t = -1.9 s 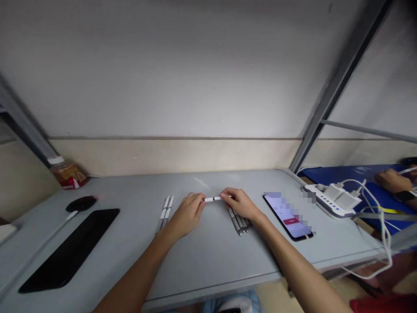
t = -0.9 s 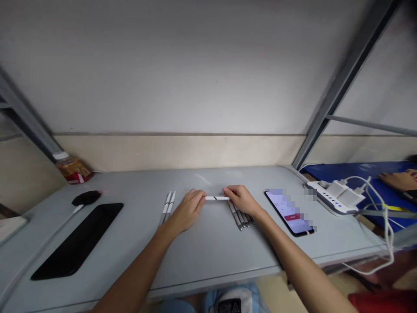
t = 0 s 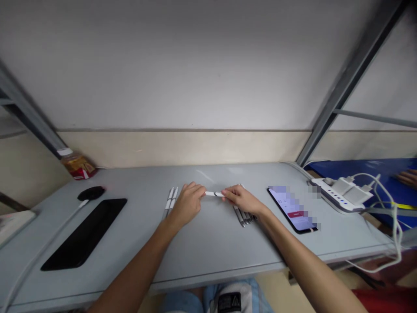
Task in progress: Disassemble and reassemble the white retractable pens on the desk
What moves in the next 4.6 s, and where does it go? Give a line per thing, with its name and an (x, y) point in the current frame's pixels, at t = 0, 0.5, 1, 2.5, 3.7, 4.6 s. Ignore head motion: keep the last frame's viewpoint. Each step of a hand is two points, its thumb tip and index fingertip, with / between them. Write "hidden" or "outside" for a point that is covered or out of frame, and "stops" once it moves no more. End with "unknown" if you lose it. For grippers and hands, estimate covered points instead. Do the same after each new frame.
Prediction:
white retractable pen with gray grip: (210, 193) (239, 186) (241, 188) hidden hidden hidden
white retractable pen with gray grip: (173, 203) (173, 203) hidden (178, 208) (209, 202) (211, 190)
left hand: (201, 194)/(205, 201) (204, 191)/(205, 192) (181, 185)/(180, 182) (185, 191)/(182, 189) (211, 201)/(209, 201) (208, 192)/(210, 191)
right hand: (222, 192)/(225, 203) (239, 172)/(235, 173) (241, 172)/(239, 167) (224, 201)/(222, 194) (220, 200)/(216, 187) (227, 182)/(228, 197)

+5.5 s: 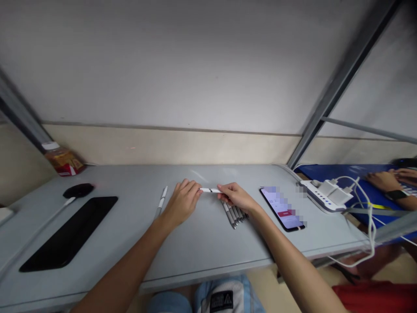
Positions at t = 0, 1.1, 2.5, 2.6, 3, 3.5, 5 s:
left hand: (201, 192)/(202, 194) (193, 193)/(197, 198) (200, 192)/(202, 192) stops
right hand: (219, 185)/(219, 199) (218, 186)/(221, 197) (219, 189)/(217, 189) (219, 190)/(218, 190) (219, 191)/(217, 191) (217, 192)/(214, 193) (217, 195)/(215, 191)

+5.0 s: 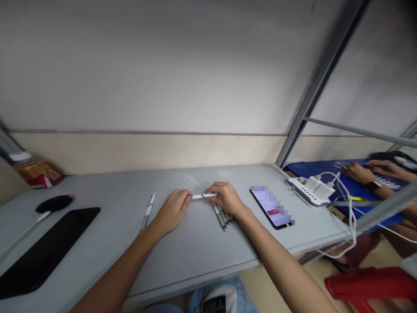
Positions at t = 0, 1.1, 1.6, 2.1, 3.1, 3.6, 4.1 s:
white retractable pen with gray grip: (197, 197) (194, 194) (194, 193) (195, 194) (194, 195) (192, 198) (221, 190)
left hand: (191, 197)/(192, 201) (189, 196)/(190, 199) (189, 196)/(190, 199) (190, 197)/(192, 200) (190, 197)/(193, 201) (183, 198)/(184, 204) (188, 198)/(189, 194)
right hand: (207, 199)/(205, 195) (208, 193)/(208, 194) (207, 195)/(208, 193) (208, 194)/(209, 197) (207, 194)/(208, 198) (205, 194)/(207, 207) (220, 175)/(217, 182)

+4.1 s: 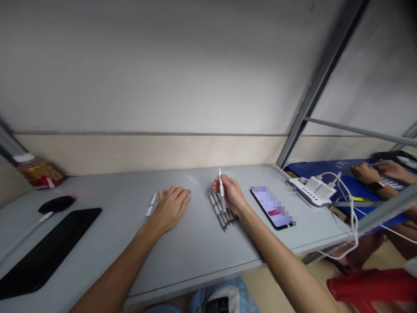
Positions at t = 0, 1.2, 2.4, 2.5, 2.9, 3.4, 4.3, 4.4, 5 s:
white retractable pen with gray grip: (222, 190) (224, 192) hidden hidden (234, 197) stops
white retractable pen with gray grip: (150, 210) (159, 212) (171, 211) (172, 210) (179, 208) (193, 184) (192, 188) (193, 188) (197, 193)
left hand: (188, 198)/(190, 194) (163, 198)/(160, 197) (181, 195)/(181, 192) (182, 192)/(182, 190) (191, 194)/(189, 189) (194, 189)/(196, 187) (189, 191)/(189, 195) (192, 193)/(191, 195) (198, 197)/(197, 199)
right hand: (220, 175)/(218, 182) (222, 175)/(222, 173) (204, 204)/(209, 195) (204, 204)/(209, 196) (202, 196)/(203, 189) (208, 180)/(214, 189) (203, 191)/(201, 189) (205, 190)/(204, 191) (202, 196)/(202, 195)

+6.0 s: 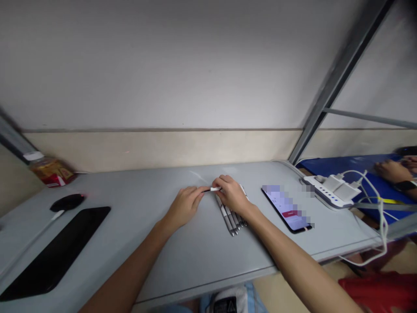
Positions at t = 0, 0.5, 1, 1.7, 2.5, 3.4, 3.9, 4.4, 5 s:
white retractable pen with gray grip: (208, 190) (196, 185) (206, 191) (205, 192) (204, 193) (205, 191) (204, 193) (203, 195) (207, 186)
left hand: (203, 194)/(209, 190) (196, 189)/(202, 183) (198, 195)/(204, 192) (203, 197)/(203, 200) (203, 196)/(205, 198) (204, 195)/(203, 190) (200, 191)/(202, 191) (199, 197)/(199, 204) (197, 193)/(198, 192)
right hand: (220, 190)/(214, 189) (226, 176)/(222, 174) (216, 191)/(210, 189) (210, 194)/(207, 192) (208, 195)/(205, 193) (209, 193)/(207, 191) (209, 194)/(206, 192) (207, 199)/(208, 199) (217, 185)/(217, 185)

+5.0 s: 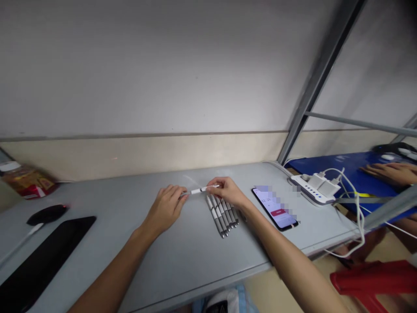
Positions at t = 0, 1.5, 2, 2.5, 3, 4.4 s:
white retractable pen with gray grip: (197, 191) (233, 185) (232, 186) (235, 196) (238, 202) (239, 204)
right hand: (207, 190)/(207, 190) (229, 169)/(227, 167) (226, 175)/(225, 170) (230, 185)/(230, 186) (235, 192)/(228, 184) (237, 191)/(228, 185)

